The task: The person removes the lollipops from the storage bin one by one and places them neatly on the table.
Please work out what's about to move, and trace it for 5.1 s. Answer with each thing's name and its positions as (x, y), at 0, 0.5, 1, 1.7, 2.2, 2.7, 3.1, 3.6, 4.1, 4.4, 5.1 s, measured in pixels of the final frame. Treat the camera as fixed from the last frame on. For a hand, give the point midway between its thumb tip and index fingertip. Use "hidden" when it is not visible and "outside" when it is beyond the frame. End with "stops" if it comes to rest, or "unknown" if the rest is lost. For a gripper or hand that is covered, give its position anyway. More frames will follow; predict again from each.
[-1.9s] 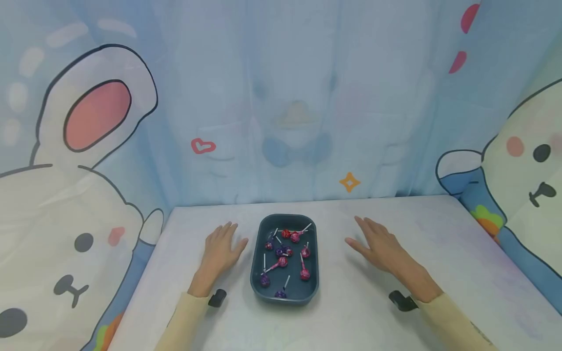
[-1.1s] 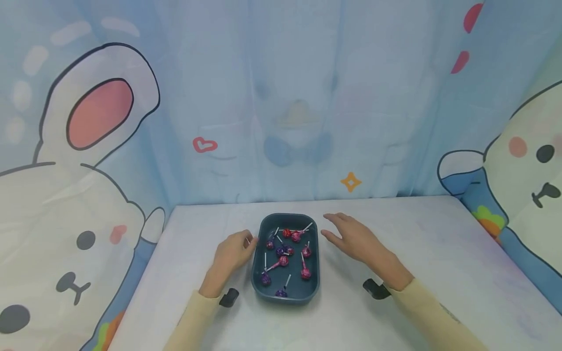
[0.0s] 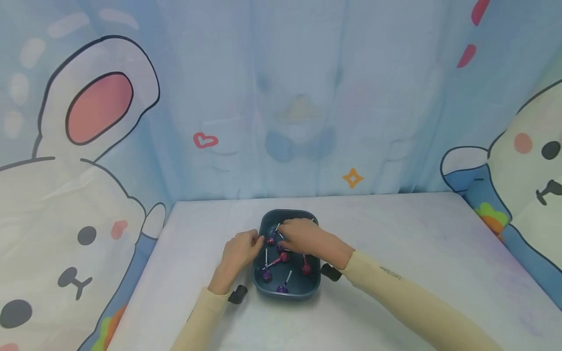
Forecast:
purple lollipop: (280, 247) hidden hidden hidden hidden (282, 231) (298, 224) (323, 217) (343, 226) (345, 230) (346, 237)
right hand: (295, 237) (293, 244) (294, 245) (291, 242) (290, 240) (298, 234) (311, 230) (335, 222) (354, 230) (357, 234) (355, 224)

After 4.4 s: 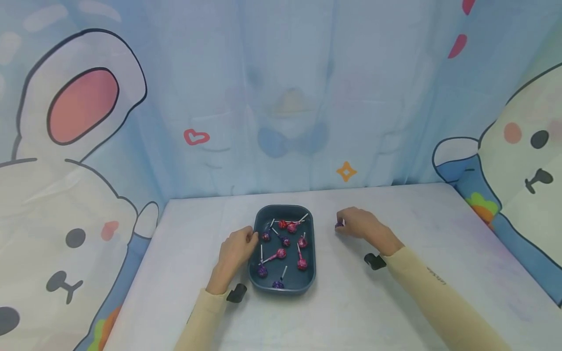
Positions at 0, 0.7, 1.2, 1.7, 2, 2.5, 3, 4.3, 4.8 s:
dark purple lollipop: (286, 243) (286, 243) (286, 243) (286, 243) (286, 243) (286, 243) hidden (293, 214) (311, 215)
right hand: (351, 227) (349, 218) (332, 205) (307, 209) (298, 217) (297, 233) (296, 237) (315, 221) (329, 218)

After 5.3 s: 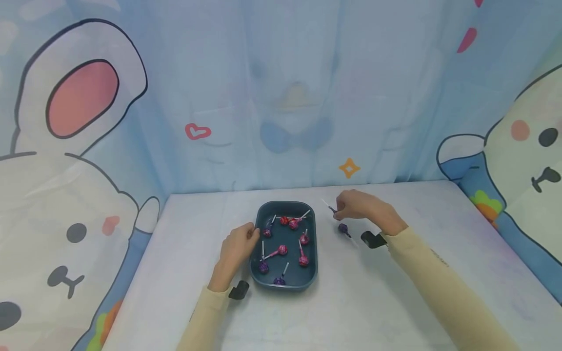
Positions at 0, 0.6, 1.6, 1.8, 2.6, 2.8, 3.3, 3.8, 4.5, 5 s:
dark purple lollipop: (337, 214) (354, 226) stops
right hand: (351, 216) (368, 226) (365, 213) (362, 209) (339, 207) (331, 209) (310, 216) (297, 232) (297, 246) (298, 246)

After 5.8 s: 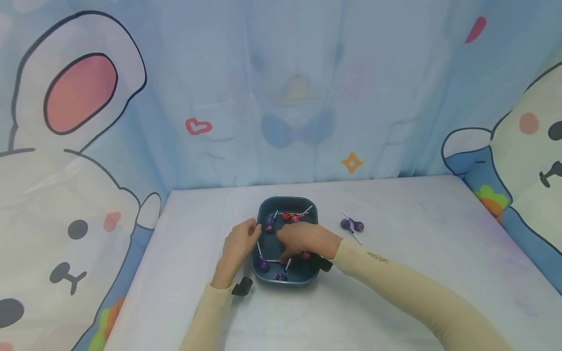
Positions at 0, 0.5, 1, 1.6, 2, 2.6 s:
pink lollipop: (283, 261) (286, 257) (288, 239) (301, 225) (314, 219) (337, 212)
right hand: (300, 253) (305, 253) (306, 240) (318, 227) (331, 220) (351, 215)

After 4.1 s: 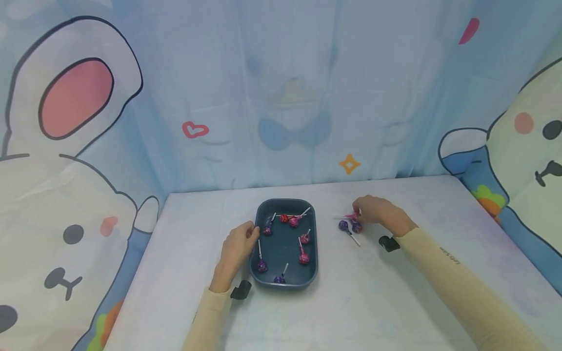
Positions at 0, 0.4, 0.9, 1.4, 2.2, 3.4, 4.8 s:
purple and pink lollipop: (268, 231) (268, 231) (268, 231) (268, 231) (268, 231) (266, 232) (279, 219)
right hand: (371, 217) (365, 209) (347, 203) (323, 203) (292, 215) (283, 232) (294, 221)

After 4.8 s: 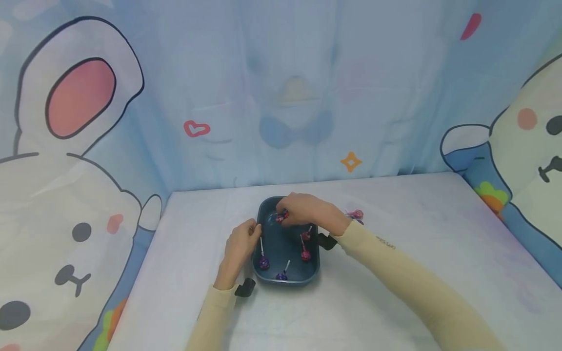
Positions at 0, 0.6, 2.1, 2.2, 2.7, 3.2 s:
purple and pink lollipop: (281, 216) (304, 210) (369, 218) stops
right hand: (296, 218) (319, 212) (381, 219) (381, 219) (378, 212) (367, 196)

